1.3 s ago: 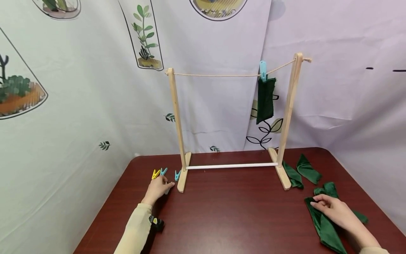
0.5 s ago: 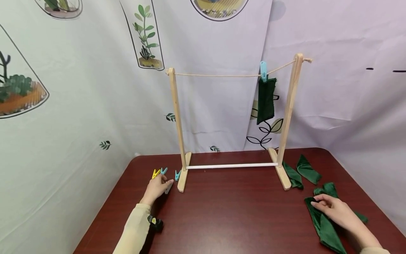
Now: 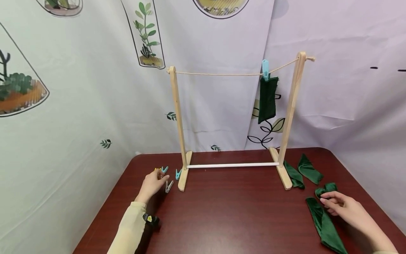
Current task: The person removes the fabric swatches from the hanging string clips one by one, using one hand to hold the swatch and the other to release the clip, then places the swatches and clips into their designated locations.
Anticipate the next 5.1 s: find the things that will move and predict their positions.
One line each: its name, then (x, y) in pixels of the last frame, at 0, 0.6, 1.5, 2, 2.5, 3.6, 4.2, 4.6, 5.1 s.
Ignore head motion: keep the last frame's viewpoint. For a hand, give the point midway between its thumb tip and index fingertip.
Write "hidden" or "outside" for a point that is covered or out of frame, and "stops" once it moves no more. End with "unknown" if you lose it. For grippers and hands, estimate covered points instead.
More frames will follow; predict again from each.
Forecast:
dark green fabric swatch: (268, 99) (268, 99) (268, 99) (268, 99) (268, 99) (268, 99) (262, 100) (259, 100) (263, 100)
left hand: (161, 178) (170, 173) (200, 139) (213, 105) (231, 75) (261, 66) (269, 63) stops
right hand: (322, 200) (324, 195) (314, 163) (314, 130) (312, 104) (279, 84) (272, 84) (270, 86) (269, 85)

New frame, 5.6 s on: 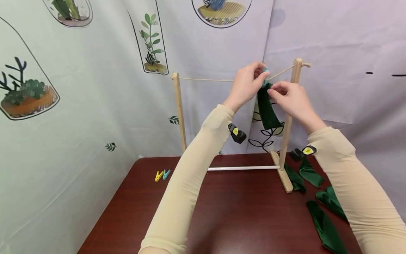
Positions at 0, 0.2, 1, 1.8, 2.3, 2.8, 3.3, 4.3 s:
light blue clothespin: (266, 76) (265, 78) (263, 72) (230, 72) (196, 77) (174, 94) (161, 111) (153, 158)
dark green fabric swatch: (267, 108) (266, 108) (268, 115) (268, 118) (278, 127) (288, 133) (301, 146) (310, 185)
left hand: (267, 69) (267, 70) (264, 63) (229, 63) (194, 69) (171, 87) (157, 105) (150, 153)
right hand: (268, 89) (267, 89) (266, 90) (275, 94) (284, 101) (295, 109) (305, 123) (300, 160)

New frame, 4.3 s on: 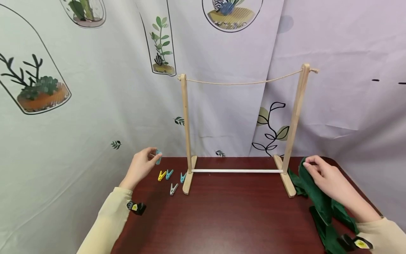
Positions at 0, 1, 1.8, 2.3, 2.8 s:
light blue clothespin: (158, 157) (159, 184) (159, 189) stops
dark green fabric swatch: (315, 191) (309, 216) (298, 222) (293, 226) (291, 227)
left hand: (155, 153) (156, 180) (156, 186) stops
right hand: (305, 165) (296, 188) (290, 198) (283, 205) (280, 207)

